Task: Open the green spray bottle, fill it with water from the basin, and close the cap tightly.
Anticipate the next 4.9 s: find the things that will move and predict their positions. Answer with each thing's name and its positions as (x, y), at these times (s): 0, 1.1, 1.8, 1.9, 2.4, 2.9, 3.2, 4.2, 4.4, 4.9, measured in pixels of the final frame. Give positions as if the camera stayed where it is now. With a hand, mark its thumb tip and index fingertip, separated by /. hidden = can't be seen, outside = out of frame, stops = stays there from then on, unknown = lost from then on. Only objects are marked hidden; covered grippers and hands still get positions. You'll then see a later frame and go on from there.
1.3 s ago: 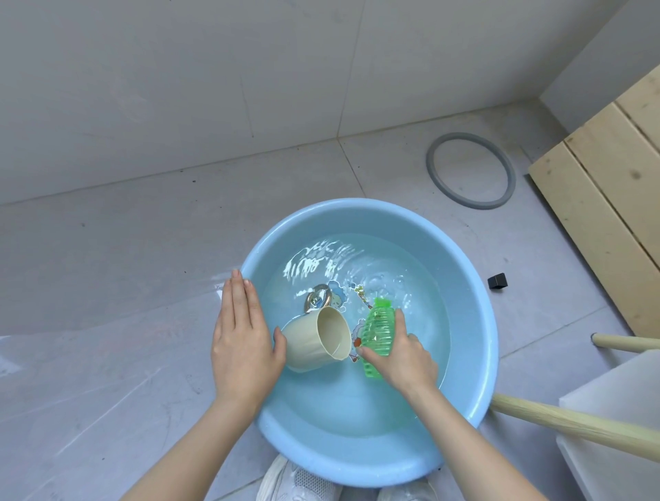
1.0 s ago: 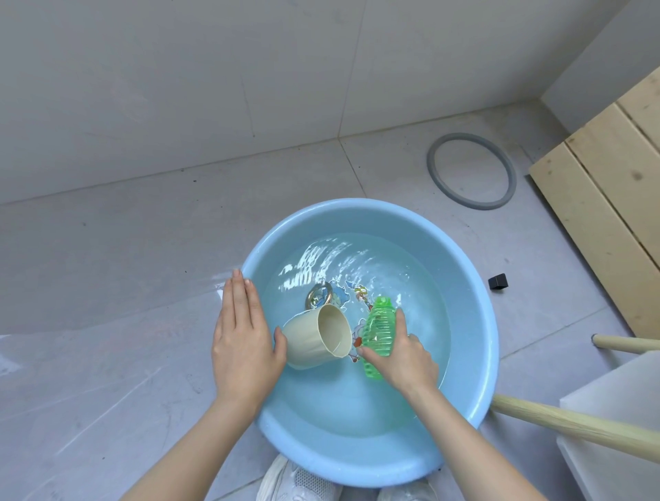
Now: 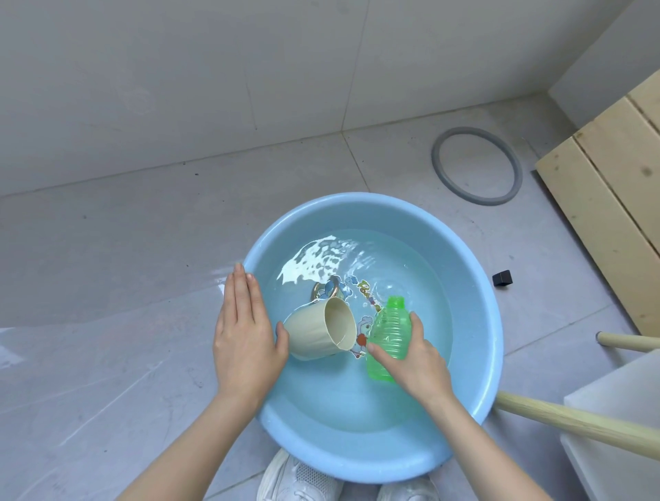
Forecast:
green ribbed spray bottle: (391, 337) (390, 339) (403, 304) (405, 298) (430, 281) (447, 281) (467, 274) (313, 259) (303, 274) (284, 307)
left hand: (276, 331)/(246, 283) (276, 331)/(246, 283) (276, 331)/(245, 283) (276, 331)/(245, 282) (275, 330)/(245, 282) (276, 332)/(246, 284) (280, 325)/(246, 283) (341, 324)/(314, 226) (332, 327)/(293, 256) (310, 341)/(270, 286)
right hand: (368, 340)/(415, 308) (368, 342)/(414, 311) (377, 313)/(433, 280) (379, 307)/(436, 272) (401, 301)/(449, 265) (417, 307)/(471, 262) (432, 301)/(486, 253) (287, 312)/(320, 230) (329, 327)/(332, 245) (372, 314)/(326, 288)

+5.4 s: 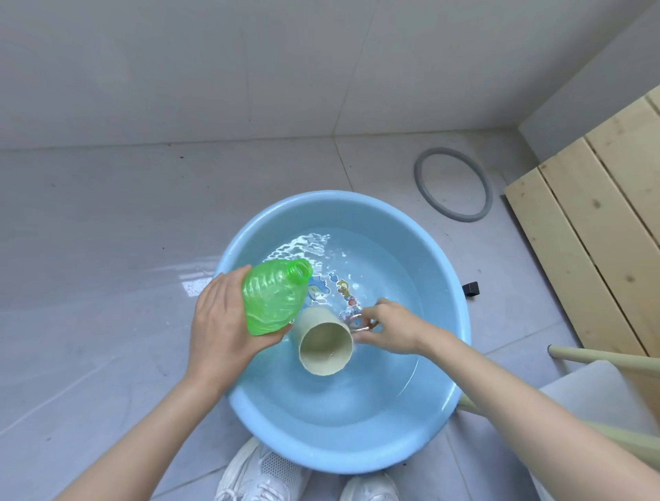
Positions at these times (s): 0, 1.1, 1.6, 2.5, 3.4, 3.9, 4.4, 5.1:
cream mug with metal ring handle: (324, 341) (380, 283) (374, 280) (357, 295) (324, 271) (315, 265) (315, 262) (317, 258)
right hand: (352, 334)/(364, 331) (410, 315)/(414, 314) (387, 279)/(399, 278) (404, 309)/(394, 327) (382, 291)/(388, 322) (379, 281)/(388, 307) (373, 276)/(383, 300) (372, 269)/(387, 297)

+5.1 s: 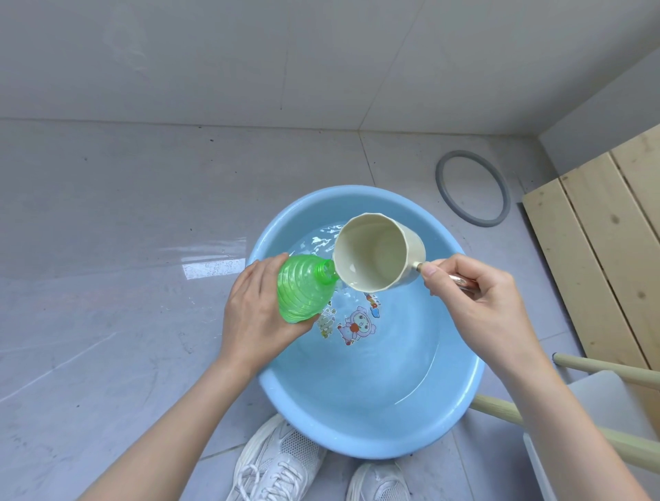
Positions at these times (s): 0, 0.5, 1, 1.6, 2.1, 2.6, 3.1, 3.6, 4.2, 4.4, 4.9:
right hand: (418, 266)/(429, 294) (425, 266)/(434, 293) (424, 263)/(433, 292) (424, 262)/(435, 290) (425, 259)/(436, 287) (424, 257)/(436, 286) (424, 256)/(434, 283) (421, 257)/(434, 281) (417, 254)/(433, 278) (421, 254)/(433, 277) (424, 253)/(436, 274)

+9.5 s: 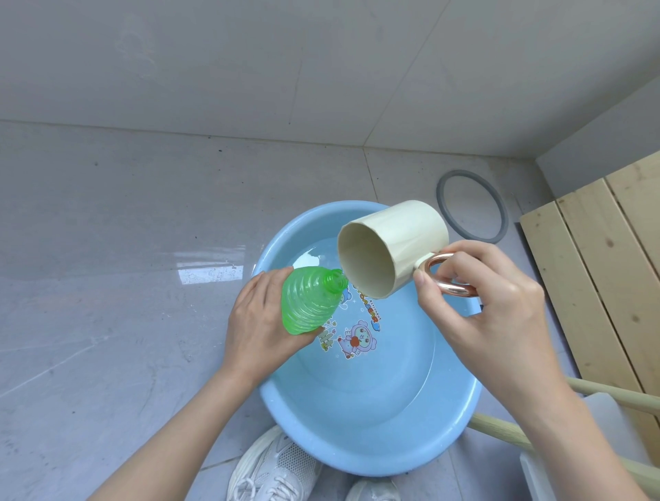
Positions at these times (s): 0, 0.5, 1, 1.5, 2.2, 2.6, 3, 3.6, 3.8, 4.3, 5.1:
green ribbed spray bottle: (311, 297) (312, 298) (312, 297) (312, 297) (311, 299) (304, 301) (309, 303) (311, 304) (338, 306) (575, 346) hidden
cream mug with metal ring handle: (392, 248) (393, 246) (392, 243) (389, 243) (399, 243) (395, 275) (383, 295) (397, 301) stops
left hand: (318, 324)/(291, 273) (318, 324)/(290, 272) (317, 323)/(292, 272) (319, 323)/(292, 272) (322, 322)/(292, 274) (323, 327)/(291, 276) (329, 331)/(299, 277) (334, 335)/(305, 273) (360, 345)/(334, 274) (598, 451)/(601, 284) unknown
right hand: (420, 274)/(439, 291) (423, 276)/(439, 291) (422, 275)/(438, 293) (417, 283)/(432, 299) (457, 273)/(454, 304) (427, 298)/(412, 319) (385, 327)/(379, 332) (412, 332)/(418, 318) (436, 332)/(447, 301) outside outside

